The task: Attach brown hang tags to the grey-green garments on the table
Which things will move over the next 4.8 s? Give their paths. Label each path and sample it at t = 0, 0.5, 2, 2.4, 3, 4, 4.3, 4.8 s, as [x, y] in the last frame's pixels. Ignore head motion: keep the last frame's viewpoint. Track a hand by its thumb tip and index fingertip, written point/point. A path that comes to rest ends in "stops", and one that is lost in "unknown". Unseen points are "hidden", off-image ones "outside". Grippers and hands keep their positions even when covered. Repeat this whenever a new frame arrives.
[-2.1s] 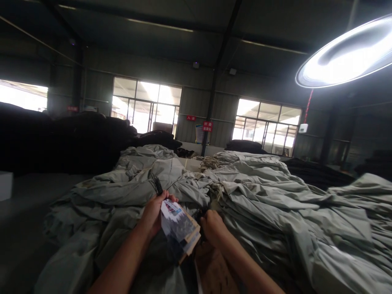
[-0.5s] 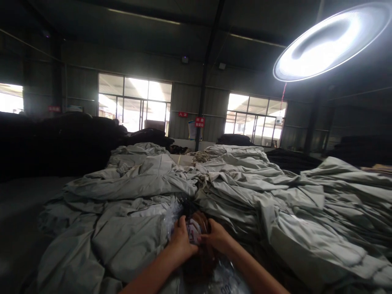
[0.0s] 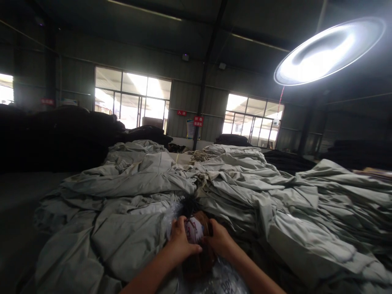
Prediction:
bundle of hang tags with black strings: [197, 243] [195, 246] [195, 224] stops
brown and printed hang tag set: hidden [179, 249] [172, 239] [159, 234] [122, 236] [122, 231] [122, 234] [121, 235]
grey-green garment: [107, 245] [107, 245] [107, 245] [107, 245] [114, 231] stops
left hand: [197, 251]/[186, 220] [176, 241]/[183, 218] [173, 221]/[177, 209] [165, 203]/[166, 204] [131, 203]/[132, 209] [135, 199]/[138, 202] [139, 203]/[138, 204] [137, 204]/[131, 203]
right hand: [205, 241]/[204, 226] [209, 242]/[198, 235] [179, 228]/[174, 223] [169, 187]/[168, 192] [153, 207]/[148, 210] [144, 209]/[138, 210] [147, 208]/[143, 213] [144, 211]/[139, 209]

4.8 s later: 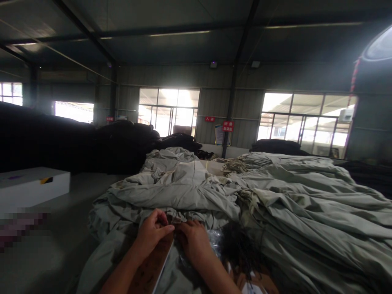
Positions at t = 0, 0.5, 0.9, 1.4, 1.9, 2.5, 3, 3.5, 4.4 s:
brown and printed hang tag set: [156, 263] [157, 263] [159, 265] [168, 260] [170, 261] [171, 255] [173, 259] stops
grey-green garment: [149, 255] [148, 255] [147, 255] [147, 252] [149, 252] [148, 250] [151, 245] [147, 246] [148, 243]
left hand: [173, 225]/[166, 222] [167, 226]/[171, 220] [167, 226]/[172, 224] [166, 228]/[169, 226] [173, 226]/[179, 220] [171, 215]/[176, 220] [182, 212]/[186, 215] [185, 212]/[185, 217] [186, 212]/[185, 219]
right hand: [179, 233]/[174, 228] [183, 226]/[180, 224] [180, 225]/[176, 227] [179, 220]/[176, 225] [181, 223]/[177, 225] [187, 214]/[186, 217] [189, 204]/[190, 202] [186, 208]/[188, 207] [185, 208]/[187, 206]

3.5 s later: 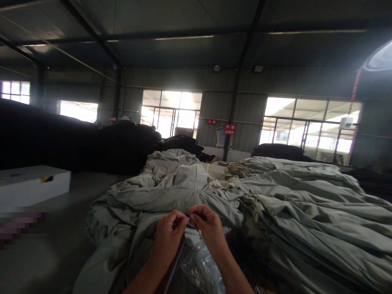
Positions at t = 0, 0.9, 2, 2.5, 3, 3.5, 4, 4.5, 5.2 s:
brown and printed hang tag set: [173, 265] [174, 266] [169, 264] [166, 265] [166, 262] [165, 262] [165, 257] [161, 260] [158, 264]
left hand: [187, 218]/[187, 223] [188, 218]/[186, 225] [178, 228]/[178, 231] [178, 222]/[186, 221] [178, 221]/[179, 223] [177, 220]/[179, 224] [169, 217]/[169, 222] [168, 224]/[156, 239] [167, 215]/[169, 219]
right hand: [188, 214]/[190, 213] [188, 214]/[189, 212] [175, 231]/[177, 238] [181, 224]/[188, 222] [178, 223]/[183, 225] [181, 219]/[184, 225] [180, 224]/[181, 227] [182, 227]/[177, 226] [183, 248]/[177, 233]

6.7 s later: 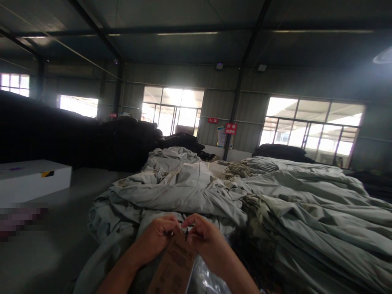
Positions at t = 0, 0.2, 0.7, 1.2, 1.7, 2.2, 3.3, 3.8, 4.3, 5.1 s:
brown and printed hang tag set: [175, 265] [170, 265] [193, 204] [193, 230] [196, 227] [203, 232] hidden hidden hidden hidden
grey-green garment: [148, 257] [148, 258] [158, 259] [164, 259] [166, 263] outside [176, 237] [192, 180] [190, 190] [190, 187]
left hand: [179, 236]/[177, 248] [177, 236]/[169, 250] [173, 228]/[179, 215] [160, 233]/[171, 238] [162, 235]/[171, 241] outside/[185, 246] [158, 161]/[155, 168] [164, 148]/[166, 149] [175, 206]/[176, 185] [175, 199]/[178, 185]
right hand: [192, 242]/[181, 230] [188, 243]/[176, 238] [188, 218]/[190, 208] [198, 227]/[191, 222] [199, 224]/[198, 219] [200, 196]/[194, 200] outside/[197, 230] [224, 169]/[219, 172] [199, 229]/[189, 202] [207, 195]/[206, 179]

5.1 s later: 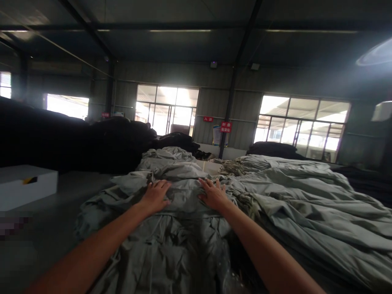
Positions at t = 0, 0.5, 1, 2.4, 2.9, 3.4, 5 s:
grey-green garment: [183, 189] [167, 194] stops
grey-green garment: [168, 253] outside outside [165, 281] [142, 290] stops
clear plastic bag: [225, 274] [225, 274] [225, 274] [225, 274] outside outside hidden
right hand: [201, 196]/[200, 180] [180, 266]/[178, 267] [181, 270]/[179, 221] [195, 252]/[180, 249] outside outside outside

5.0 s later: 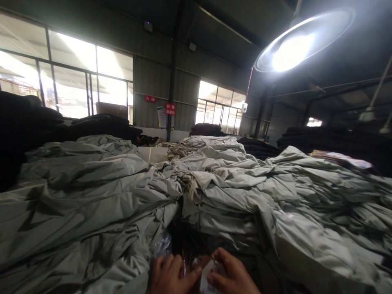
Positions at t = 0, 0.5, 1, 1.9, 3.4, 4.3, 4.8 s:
bundle of hang tags with black strings: [199, 278] outside stops
brown and printed hang tag set: [212, 278] outside outside outside outside outside outside
grey-green garment: [80, 270] [80, 270] [80, 270] [80, 270] outside outside outside
right hand: [212, 279]/[211, 267] [163, 278]/[176, 259] outside outside/[97, 292] outside/[112, 289] outside outside

